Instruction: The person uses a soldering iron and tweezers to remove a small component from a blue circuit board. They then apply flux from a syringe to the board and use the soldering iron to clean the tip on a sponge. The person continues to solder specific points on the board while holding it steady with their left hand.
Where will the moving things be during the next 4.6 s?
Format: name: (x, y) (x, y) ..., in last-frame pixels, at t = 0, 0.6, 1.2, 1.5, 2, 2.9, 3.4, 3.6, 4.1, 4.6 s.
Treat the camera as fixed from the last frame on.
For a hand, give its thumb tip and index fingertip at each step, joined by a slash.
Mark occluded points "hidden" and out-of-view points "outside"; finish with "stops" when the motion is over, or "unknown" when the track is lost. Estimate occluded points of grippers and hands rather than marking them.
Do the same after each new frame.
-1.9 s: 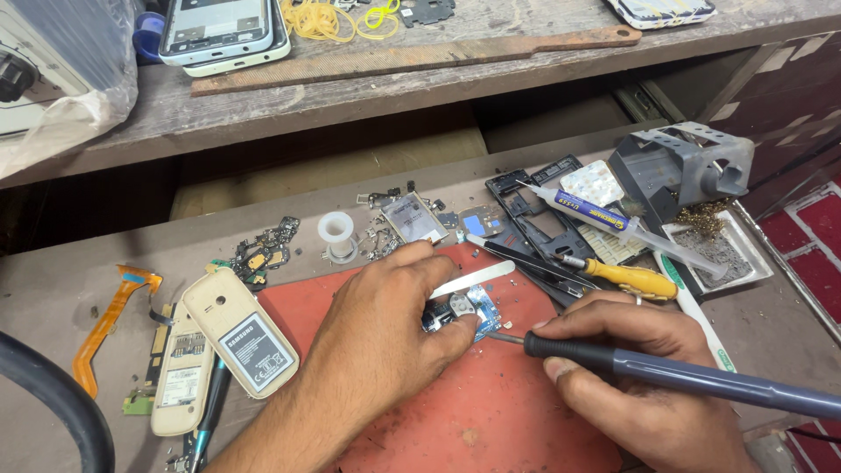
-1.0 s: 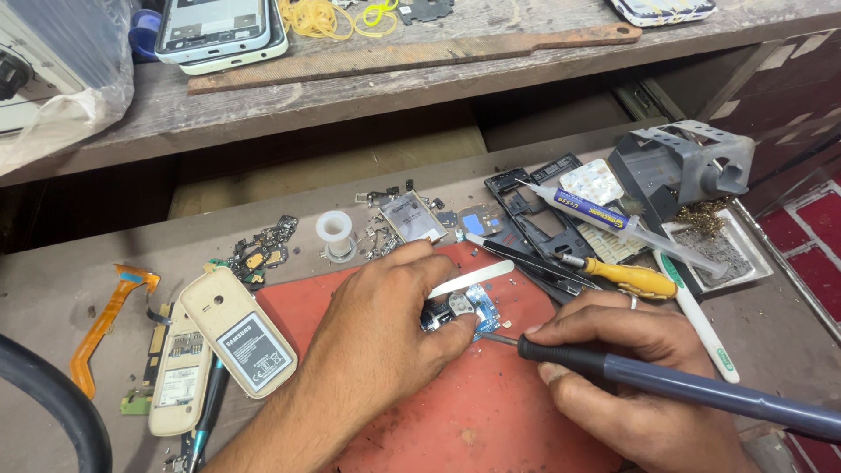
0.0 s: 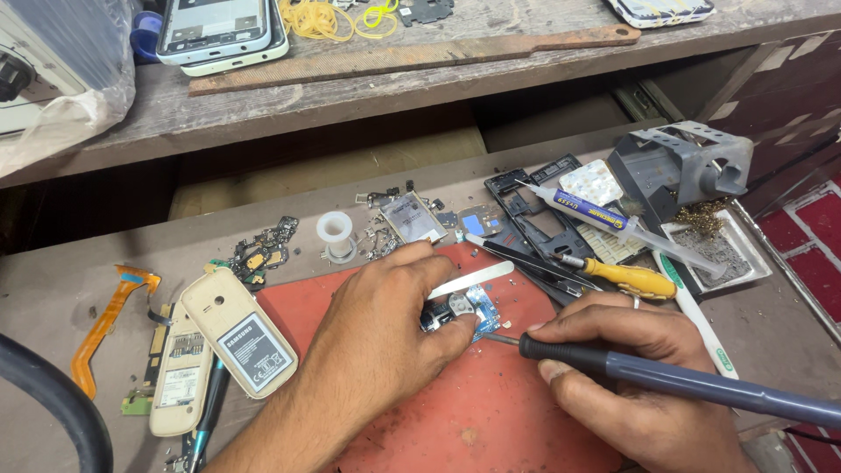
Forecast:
blue-handled soldering iron: (653, 373) (656, 366) (654, 376) (654, 371) (653, 370) (652, 370) (665, 360) (669, 359) (673, 355) (680, 354)
flat silver tweezers: (461, 281) (462, 281) (462, 282) (462, 281) (461, 280) (461, 281) (461, 283) (462, 282) (463, 281) (448, 231)
blue circuit board: (463, 315) (462, 315) (464, 316) (463, 315) (462, 315) (462, 316) (462, 317) (462, 317) (459, 333) (453, 334)
left hand: (471, 324)/(448, 297) (470, 323)/(450, 294) (472, 323)/(451, 295) (470, 322)/(452, 294) (470, 323)/(450, 295) (470, 323)/(450, 295) (470, 323)/(452, 294) (471, 321)/(453, 295) (461, 306)/(452, 297) (441, 250)/(450, 227)
right hand: (557, 378)/(537, 344) (561, 373)/(546, 341) (556, 377)/(539, 345) (557, 373)/(537, 346) (554, 374)/(537, 344) (555, 372)/(538, 345) (564, 362)/(546, 337) (566, 358)/(558, 335) (569, 353)/(559, 328) (575, 349)/(565, 316)

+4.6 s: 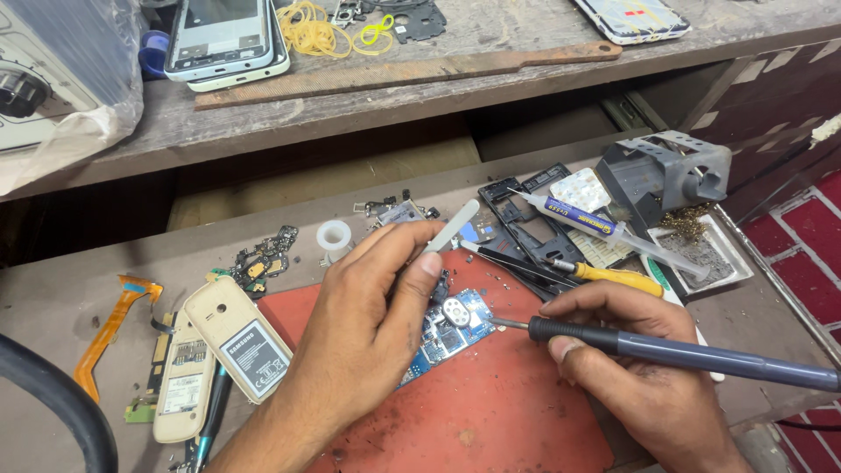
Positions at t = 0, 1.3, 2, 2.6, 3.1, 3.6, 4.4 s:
blue-handled soldering iron: (662, 351) outside outside (831, 211) stops
flat silver tweezers: (442, 238) (784, 107) (771, 99) (692, 158) (565, 228) (552, 238) (562, 241)
blue circuit board: (440, 340) (440, 340) (440, 340) (440, 340) (440, 340) (462, 326) (456, 345)
left hand: (435, 255)/(443, 233) (783, 124)/(786, 110) (774, 110)/(771, 97) (698, 180)/(694, 164) (552, 234)/(545, 232) (466, 335)/(449, 297) (449, 302)/(448, 254)
right hand: (564, 349)/(554, 318) outside (798, 186)/(803, 181) (711, 251)/(718, 235) (594, 252)/(591, 231) (588, 247)/(584, 235) (519, 357)/(520, 305)

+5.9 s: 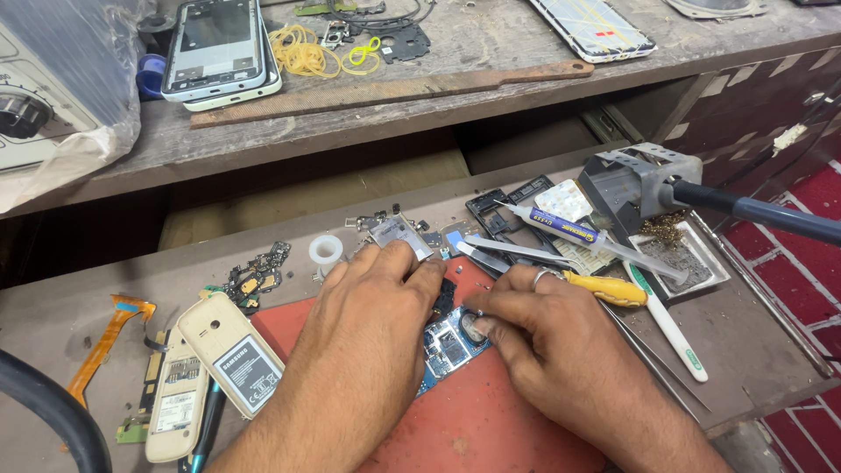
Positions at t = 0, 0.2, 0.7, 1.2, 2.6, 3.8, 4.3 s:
blue circuit board: (444, 352) (444, 353) (453, 349) (464, 341) (453, 339) (452, 343) (470, 344)
black plastic speaker housing: (444, 297) (443, 299) hidden hidden (468, 320) (463, 289) (466, 289)
left hand: (406, 318)/(437, 263) (407, 316)/(434, 267) (419, 320)/(454, 271) (445, 332)/(464, 305) (462, 356)/(442, 311) (455, 321)/(464, 262) (446, 299)/(460, 265)
right hand: (484, 325)/(473, 313) (488, 329)/(472, 318) (504, 320)/(498, 302) (497, 331)/(487, 290) (484, 355)/(482, 311) (487, 318)/(473, 261) (484, 320)/(474, 261)

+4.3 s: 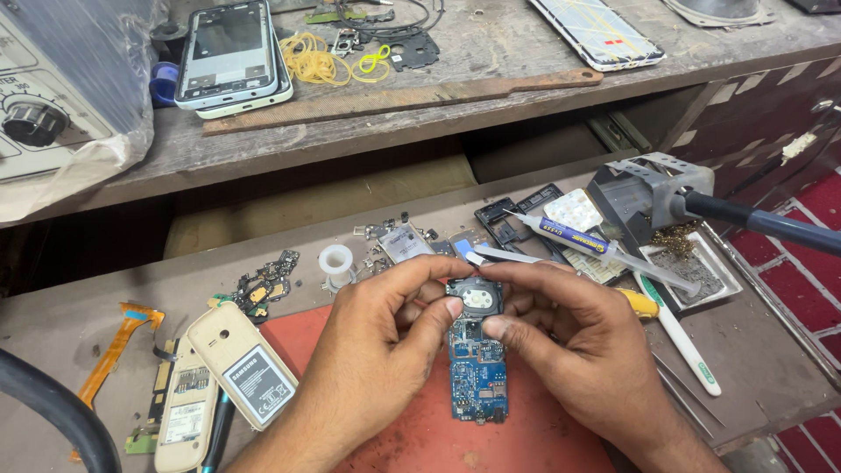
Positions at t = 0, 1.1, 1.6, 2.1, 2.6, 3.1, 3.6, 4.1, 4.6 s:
black plastic speaker housing: (474, 298) (487, 300) (488, 300) (489, 306) stops
left hand: (455, 309)/(469, 274) (471, 310)/(482, 289) (475, 330)/(486, 277) (475, 332)/(488, 285) (479, 334)/(490, 283) (483, 336)/(492, 285) (483, 332)/(496, 286) (484, 316)/(491, 289) (480, 317)/(490, 301)
right hand: (493, 330)/(482, 271) (509, 316)/(495, 263) (506, 336)/(507, 268) (519, 330)/(512, 287) (522, 333)/(511, 287) (526, 338)/(526, 275) (521, 325)/(509, 281) (525, 324)/(510, 282) (518, 325)/(505, 308)

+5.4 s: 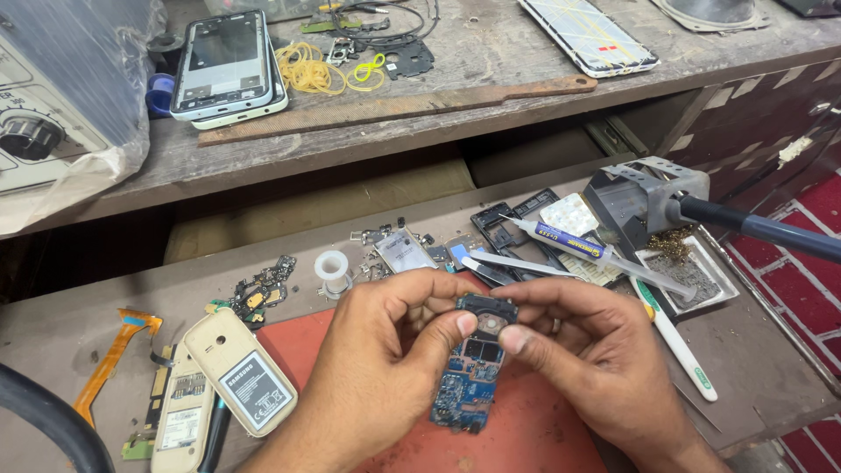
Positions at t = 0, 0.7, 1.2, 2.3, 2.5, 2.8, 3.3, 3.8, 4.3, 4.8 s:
blue circuit board: (473, 365) (483, 350) (483, 358) (491, 366) (497, 367) (497, 366) (493, 365) (484, 358) (514, 300) (493, 308)
black plastic speaker housing: (488, 315) (493, 307) (492, 311) (491, 305) (494, 303) (495, 302) (493, 305) (485, 302) (479, 276) hidden
left hand: (469, 319)/(483, 304) (471, 313)/(489, 292) (471, 319)/(480, 300) (454, 295)/(477, 294) (454, 303)/(481, 291) (471, 330)/(487, 299) (465, 329)/(476, 293) (455, 305)/(467, 294) (455, 289)/(463, 267) (429, 289)/(454, 280)
right hand: (514, 339)/(498, 296) (518, 345)/(509, 301) (523, 340)/(511, 313) (526, 320)/(507, 299) (528, 316)/(508, 296) (528, 316)/(511, 297) (525, 323)/(509, 300) (516, 330)/(504, 303) (527, 315)/(531, 292) (491, 346)/(495, 311)

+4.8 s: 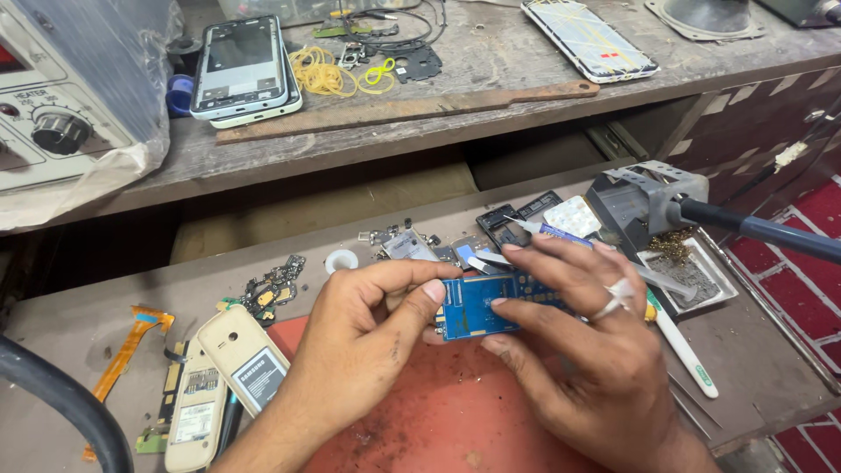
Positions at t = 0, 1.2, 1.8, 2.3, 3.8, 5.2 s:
blue circuit board: (502, 305) (486, 350) (486, 350) (486, 350) (481, 351) (479, 355)
flux syringe with blue label: (591, 247) (591, 247) (593, 223) (550, 299) (546, 283) (538, 307)
left hand: (437, 288)/(462, 279) (413, 305)/(425, 290) (408, 289)/(437, 259) (477, 321)/(488, 272) (432, 413)/(413, 322) (432, 400)/(417, 348)
right hand: (498, 344)/(503, 309) (537, 308)/(539, 283) (600, 242)/(598, 219) (545, 326)/(553, 271) (540, 295)/(645, 206) (532, 317)/(631, 254)

